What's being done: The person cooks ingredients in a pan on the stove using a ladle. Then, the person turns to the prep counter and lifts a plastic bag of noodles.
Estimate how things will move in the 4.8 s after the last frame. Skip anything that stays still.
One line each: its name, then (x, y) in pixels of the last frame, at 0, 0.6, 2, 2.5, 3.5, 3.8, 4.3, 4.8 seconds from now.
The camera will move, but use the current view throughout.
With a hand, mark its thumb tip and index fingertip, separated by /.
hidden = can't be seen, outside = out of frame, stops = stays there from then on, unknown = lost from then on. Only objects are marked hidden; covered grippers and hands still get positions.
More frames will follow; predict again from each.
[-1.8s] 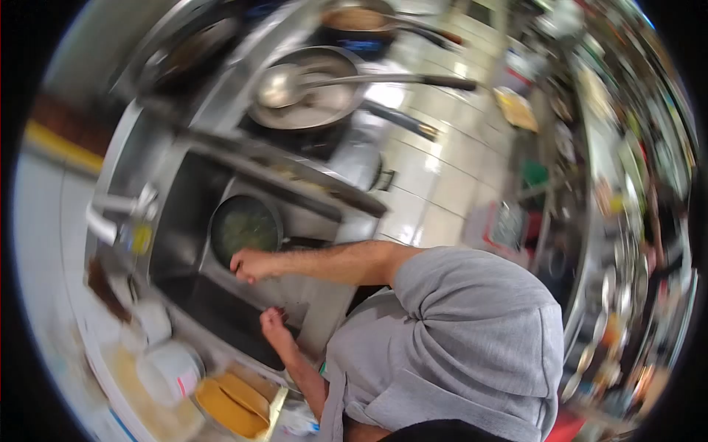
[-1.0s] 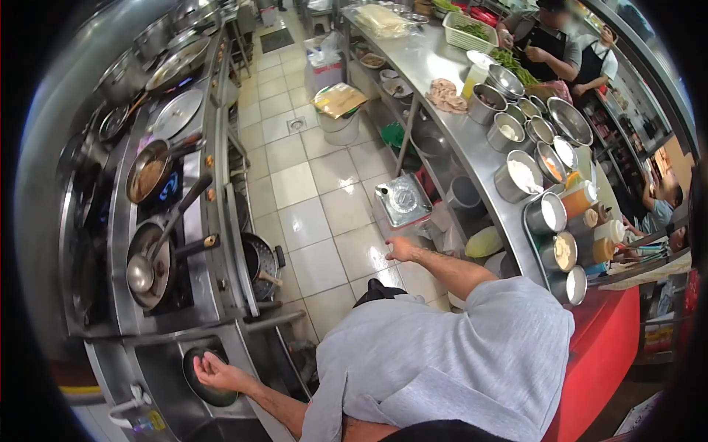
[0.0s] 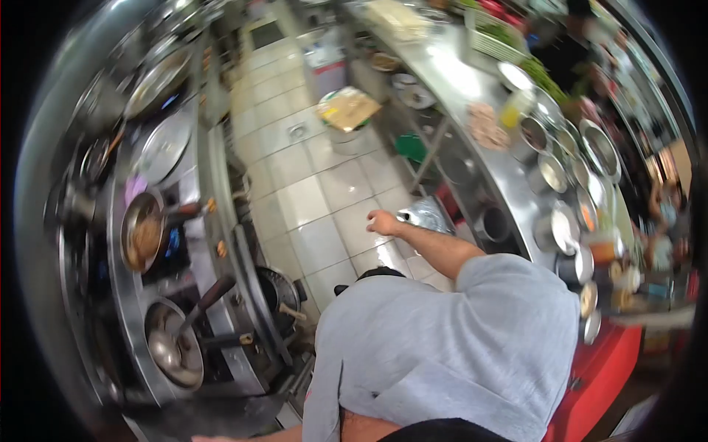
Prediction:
long steel ladle with wooden handle: (168, 212) (168, 212) (165, 193) (165, 182) (163, 190) (162, 183) (165, 189) (163, 198)

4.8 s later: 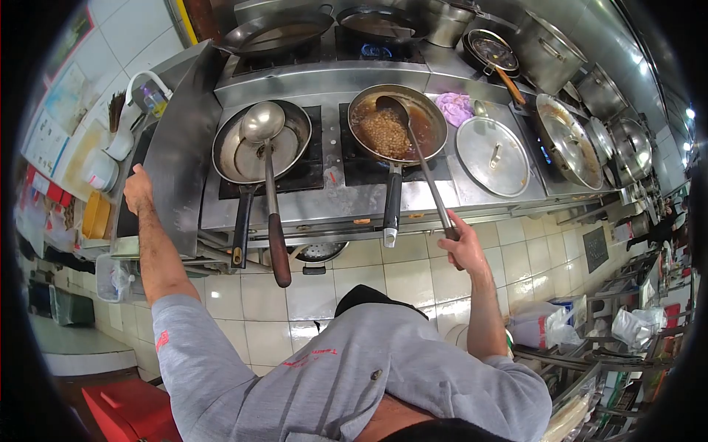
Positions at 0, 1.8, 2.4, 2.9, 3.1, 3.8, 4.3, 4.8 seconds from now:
long steel ladle with wooden handle: (424, 166) (430, 165) (434, 167) (435, 164) (429, 165) (437, 165) (439, 159) (431, 171)
right hand: (440, 240)/(446, 209) (439, 219)/(440, 205) (439, 252)/(448, 218) (434, 228)/(443, 200) (434, 224)/(438, 199) (447, 252)/(454, 219) (441, 227)/(451, 198) (440, 232)/(442, 207)

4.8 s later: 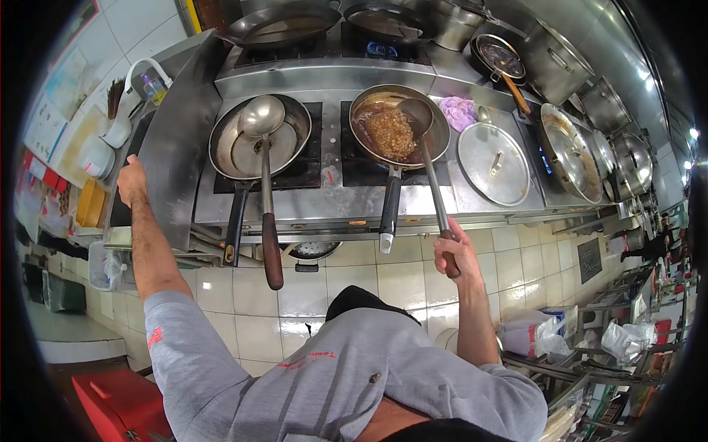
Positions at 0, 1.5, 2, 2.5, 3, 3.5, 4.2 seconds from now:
long steel ladle with wooden handle: (431, 177) (430, 170) (445, 169) (431, 170) (437, 164) (441, 172) (435, 172)
right hand: (436, 240)/(440, 214) (437, 221)/(440, 204) (447, 234)/(449, 209) (441, 255)/(450, 220) (438, 231)/(448, 202) (445, 238)/(447, 213) (433, 233)/(442, 206)

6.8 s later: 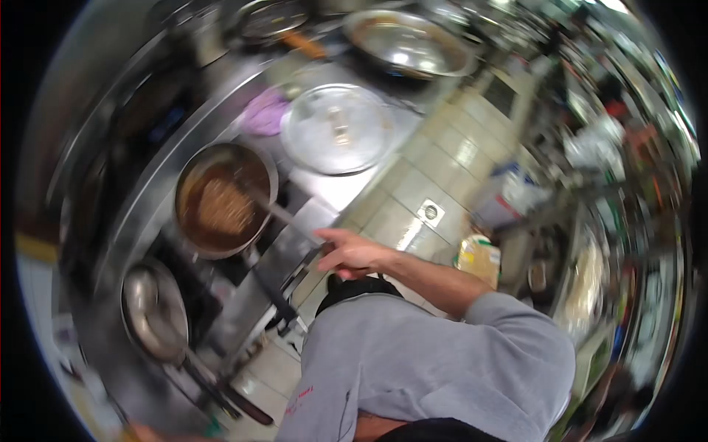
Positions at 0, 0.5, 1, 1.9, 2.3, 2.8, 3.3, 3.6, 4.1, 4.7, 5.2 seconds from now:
long steel ladle with wooden handle: (285, 217) (282, 217) (275, 237) (260, 251) (269, 246) (269, 232) (263, 232) (283, 213) (260, 228) (273, 222) (273, 238)
left hand: (127, 414)/(122, 415) (124, 412)/(133, 420) (109, 395)/(115, 396) (110, 395)/(120, 394) (111, 395)/(120, 393) (112, 398)/(123, 398) (118, 406)/(130, 408) (126, 413)/(137, 417) (129, 419)/(138, 423) (129, 418)/(138, 422) (125, 412)/(138, 421)
right hand: (323, 266)/(315, 232) (356, 292)/(341, 250) (336, 295)/(323, 257) (307, 292)/(301, 274) (330, 308)/(318, 269) (317, 286)/(309, 248) (330, 278)/(314, 242) (341, 263)/(329, 227) (308, 270)/(297, 240) (353, 273)/(331, 237) (342, 279)/(320, 245)

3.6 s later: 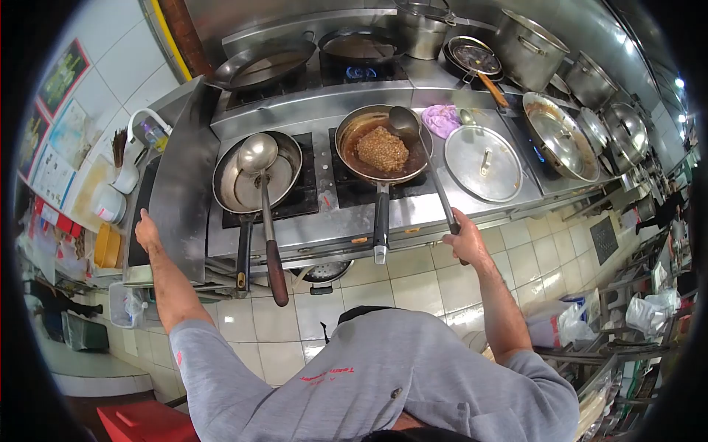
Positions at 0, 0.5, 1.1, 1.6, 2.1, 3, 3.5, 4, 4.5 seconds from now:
long steel ladle with wooden handle: (433, 175) (416, 167) (424, 173) (417, 182) (435, 170) (428, 178) (423, 174) (414, 179) (429, 172)
right hand: (445, 236)/(452, 208) (429, 216)/(430, 197) (450, 247)/(453, 213) (440, 245)/(441, 213) (453, 237)/(455, 207) (440, 254)/(447, 220) (438, 247)/(445, 216) (425, 225)/(427, 206) (436, 232)/(443, 206)

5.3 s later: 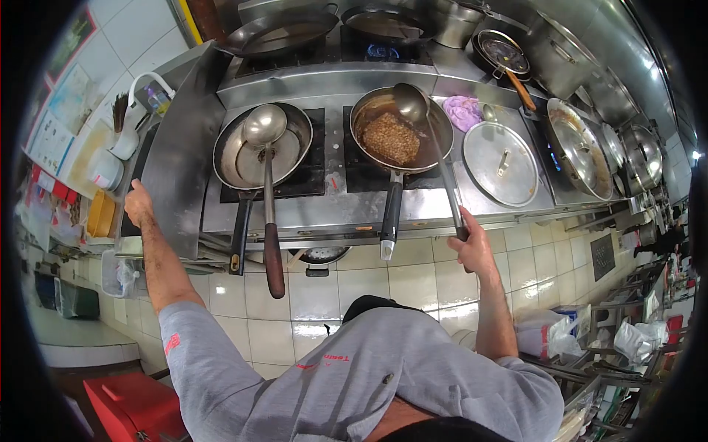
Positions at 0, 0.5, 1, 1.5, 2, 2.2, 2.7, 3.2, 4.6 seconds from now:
long steel ladle with wooden handle: (440, 166) (437, 176) (447, 177) (450, 172) (429, 166) (432, 160) (449, 167) (425, 172) (444, 170)
left hand: (135, 176)/(135, 193) (135, 175)/(134, 193) (135, 175)/(135, 193) (135, 175)/(135, 194) (135, 175)/(135, 192) (135, 175)/(135, 193) (136, 175)/(135, 190) (149, 166)/(137, 166) (411, 220)/(397, 208)
right hand: (450, 239)/(459, 207) (448, 225)/(447, 205) (452, 244)/(457, 218) (457, 248)/(469, 216) (438, 214)/(437, 194) (438, 217)/(441, 193) (449, 240)/(461, 207) (429, 237)/(438, 209) (453, 222)/(456, 196)

